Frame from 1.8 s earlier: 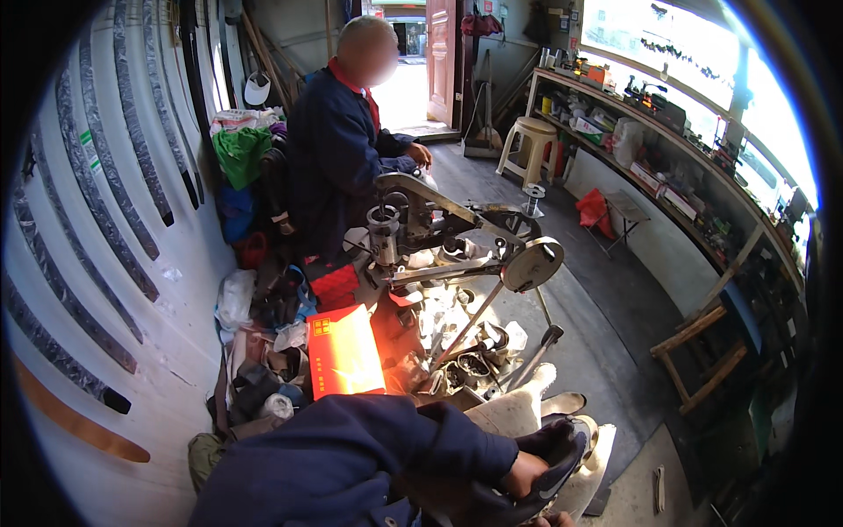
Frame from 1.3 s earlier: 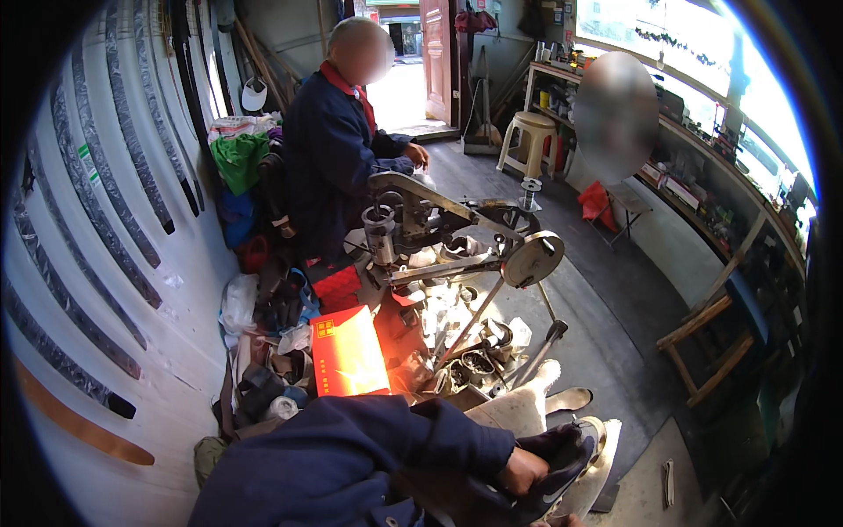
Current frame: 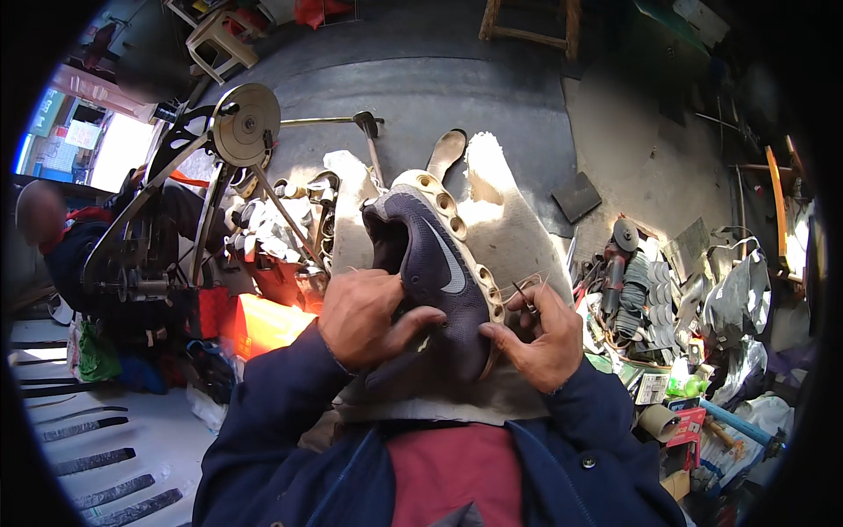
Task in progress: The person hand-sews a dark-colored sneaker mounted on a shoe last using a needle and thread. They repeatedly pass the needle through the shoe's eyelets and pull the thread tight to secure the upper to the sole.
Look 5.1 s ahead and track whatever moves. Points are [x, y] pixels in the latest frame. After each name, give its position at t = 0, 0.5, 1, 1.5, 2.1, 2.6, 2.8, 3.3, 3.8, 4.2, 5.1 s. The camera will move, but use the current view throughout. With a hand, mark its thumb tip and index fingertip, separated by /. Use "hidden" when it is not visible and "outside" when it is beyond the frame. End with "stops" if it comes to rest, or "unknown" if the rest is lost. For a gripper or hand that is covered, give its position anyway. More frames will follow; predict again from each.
metal stitching awl: [524, 303] [530, 304] [517, 339] [618, 293] [579, 308] [513, 348] [504, 353] [501, 346] [578, 296] [517, 363] [527, 325]
tan sewing thread: [524, 281] [378, 280] [514, 293] [520, 289] [519, 311] [369, 264] [356, 287] [356, 282] [520, 305] [534, 313] hidden
left hand: [432, 317]/[416, 298] [307, 254]/[326, 284] [475, 318]/[480, 307] [473, 290]/[470, 282] [413, 255]/[430, 256] [278, 195]/[297, 185] [256, 220]/[271, 214] [287, 240]/[281, 231] [443, 347]/[442, 295] [464, 348]/[464, 302] [483, 335]/[486, 300]
right hand: [488, 331]/[519, 307] [497, 326]/[521, 309] [519, 347]/[507, 325] [646, 277]/[633, 279] [550, 321]/[547, 334] [485, 343]/[509, 349] [478, 343]/[503, 351] [478, 342]/[501, 345] [547, 301]/[544, 295] [517, 372]/[510, 337] [533, 339]/[513, 329]

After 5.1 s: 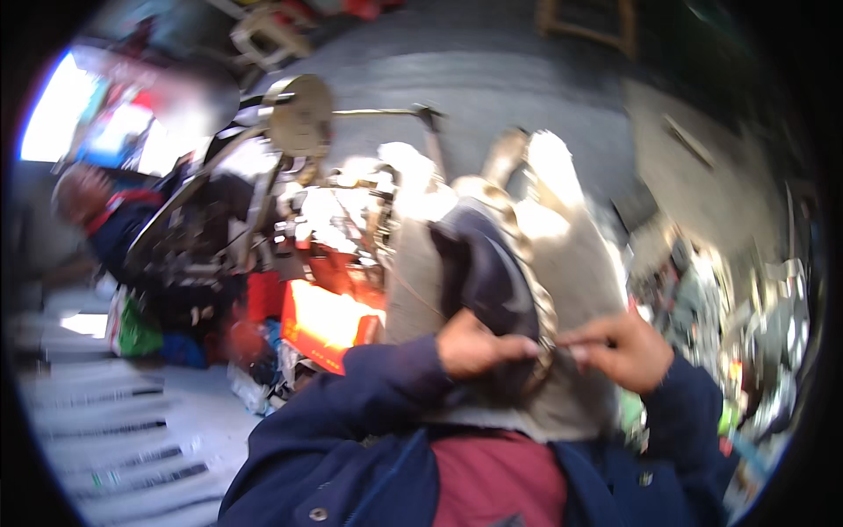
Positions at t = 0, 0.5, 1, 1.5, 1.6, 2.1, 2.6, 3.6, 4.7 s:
dark sneaker with cream sole: [495, 283] [518, 257] [522, 248] [520, 266] [515, 269] [520, 268] [502, 296] [521, 257] [518, 262]
metal stitching awl: [580, 343] hidden hidden hidden hidden hidden [588, 327] hidden hidden
left hand: [535, 349]/[541, 313] [552, 339]/[556, 305] [561, 330]/[560, 303] [528, 321]/[545, 302] [511, 314]/[538, 293] [504, 311]/[505, 297] [458, 296]/[461, 309] [543, 300]/[562, 277] [547, 314]/[565, 290]
right hand: [584, 357]/[565, 345] [578, 341]/[568, 329] [575, 329]/[571, 326] [586, 326]/[582, 322] [586, 324]/[581, 320] [584, 324]/[578, 320] [579, 331]/[575, 325] [585, 301]/[584, 293] [586, 311]/[586, 305]

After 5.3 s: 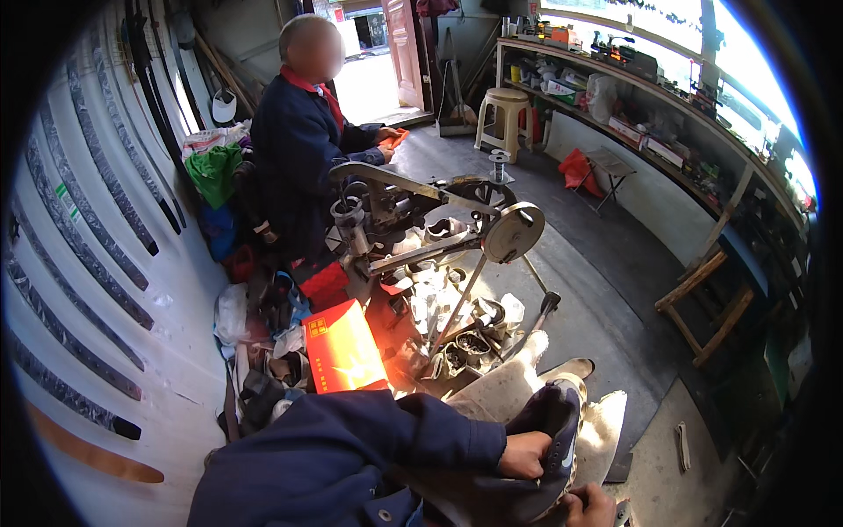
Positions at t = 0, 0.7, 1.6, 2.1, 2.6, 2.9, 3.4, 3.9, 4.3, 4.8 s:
metal stitching awl: hidden hidden [564, 518] [567, 515] [561, 505] [559, 504] [539, 517] outside [574, 525] [539, 516]
tan sewing thread: hidden hidden [548, 508] [551, 504] [556, 494] [508, 414] [553, 497] [564, 498] [550, 503] [508, 447]
left hand: [536, 473]/[548, 471] [541, 482]/[563, 476] [528, 474]/[547, 469] [520, 470]/[542, 460] [526, 455]/[532, 451] [529, 409]/[511, 413] [544, 492]/[552, 488] [551, 477]/[555, 474] [562, 452]/[562, 461] [547, 401]/[559, 416]
right hand: [568, 496]/[570, 494] [565, 497]/[565, 493] [547, 511]/outside [592, 515]/[576, 498] [528, 501]/[556, 503] [532, 501]/[558, 503] [537, 524]/[539, 508] outside/[616, 522] [562, 516]/[558, 519] [524, 501]/[535, 516]

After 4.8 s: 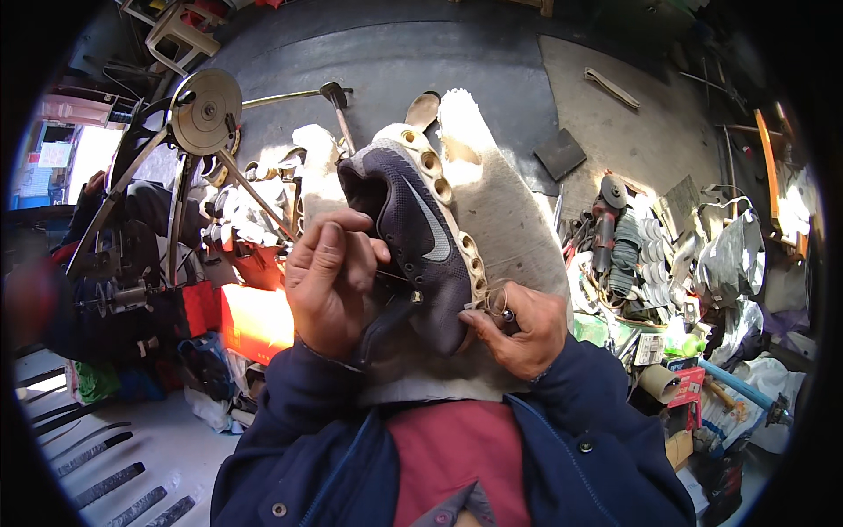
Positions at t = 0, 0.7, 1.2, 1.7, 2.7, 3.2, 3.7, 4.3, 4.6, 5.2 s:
metal stitching awl: [507, 314] [496, 326] [599, 275] [506, 336] [508, 319] [497, 309] [507, 305] [510, 297] stops
tan sewing thread: [393, 275] [345, 281] [504, 276] [512, 279] [512, 279] [512, 279] hidden hidden hidden hidden
left hand: [323, 225]/[364, 217] [232, 238]/[249, 255] [385, 310]/[354, 250] [448, 320]/[445, 277] [464, 312]/[463, 283] [464, 309]/[460, 265] [457, 305]/[462, 272] [413, 289]/[439, 266] [402, 278]/[417, 259] [381, 263]/[403, 255]
right hand: [470, 313]/[502, 318] [468, 314]/[499, 326] [589, 267]/[596, 268] [509, 348]/[497, 311] [516, 329]/[496, 309] [502, 313]/[491, 308] [508, 310]/[500, 304] [513, 302]/[503, 296] stops

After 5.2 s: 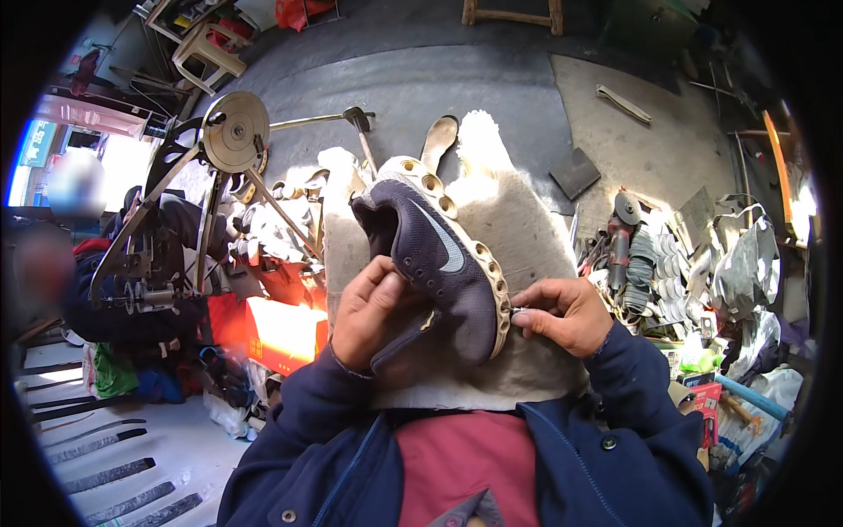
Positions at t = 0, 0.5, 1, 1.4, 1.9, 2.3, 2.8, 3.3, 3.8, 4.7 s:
dark sneaker with cream sole: [435, 256] [442, 259] [456, 250] [452, 246] [453, 244] [458, 239] [449, 258] [439, 261] stops
metal stitching awl: [522, 311] [536, 304] [531, 297] hidden hidden hidden [586, 315] [565, 316] [532, 307] [527, 329]
tan sewing thread: hidden [368, 291] [390, 277] [396, 271] [392, 269] [396, 268] [556, 281] [535, 281] [367, 252] [404, 255]
left hand: [397, 274]/[417, 268] [482, 313]/[485, 280] [498, 289]/[489, 252] [498, 289]/[475, 277] [499, 293]/[488, 278] [498, 283]/[495, 270] [482, 284]/[483, 264] [465, 278]/[467, 261] [340, 240]/[311, 265] [482, 289]/[478, 289]
right hand: [519, 318]/[512, 308] [533, 312]/[534, 304] [521, 302]/[522, 298] [529, 297]/[531, 291] [526, 294]/[530, 290] [520, 304]/[538, 296] [591, 316]/[574, 270] [532, 325]/[549, 322] [487, 328]/[520, 302] [535, 339]/[530, 328]

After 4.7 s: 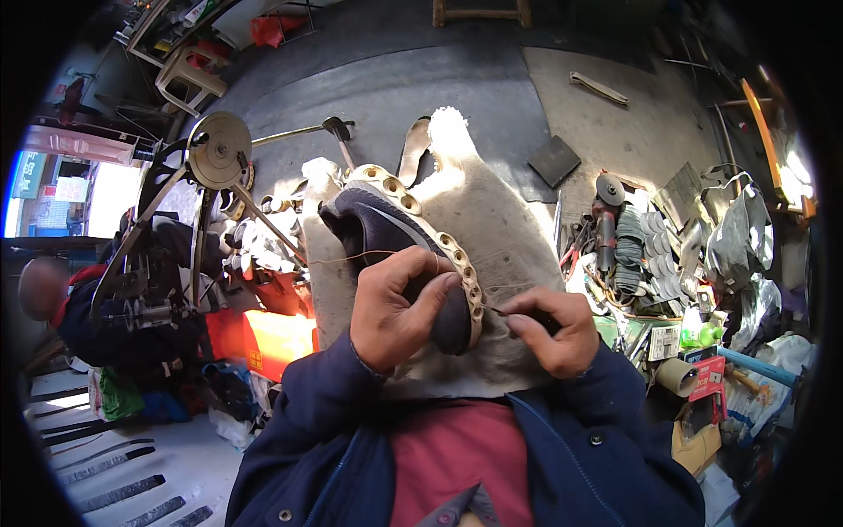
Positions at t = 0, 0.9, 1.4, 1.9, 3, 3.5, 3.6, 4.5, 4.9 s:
dark sneaker with cream sole: [406, 253] [404, 254] [405, 256] [395, 255] [403, 250] [381, 228] stops
metal stitching awl: [506, 314] [556, 263] [508, 299] [492, 303] [504, 307] [584, 217] [587, 222] [485, 275] [480, 265]
tan sewing thread: [382, 253] [497, 290] [349, 262] [342, 289] [492, 303] [503, 263] [503, 262] [336, 271] [336, 271]
left hand: [453, 277]/[450, 277] [433, 260]/[444, 262] [249, 213]/[272, 199] [244, 245]/[256, 239] [453, 327]/[445, 300] [437, 278]/[425, 265] [437, 278]/[424, 266] [446, 278]/[439, 276] [448, 288]/[442, 274]
right hand: [515, 323]/[510, 313] [540, 262]/[522, 273] [463, 318]/[500, 301] [460, 309]/[496, 307] [474, 327]/[493, 305] [559, 225]/[561, 210] [567, 223]/[568, 205] [505, 283]/[472, 265] [492, 268]/[475, 266]

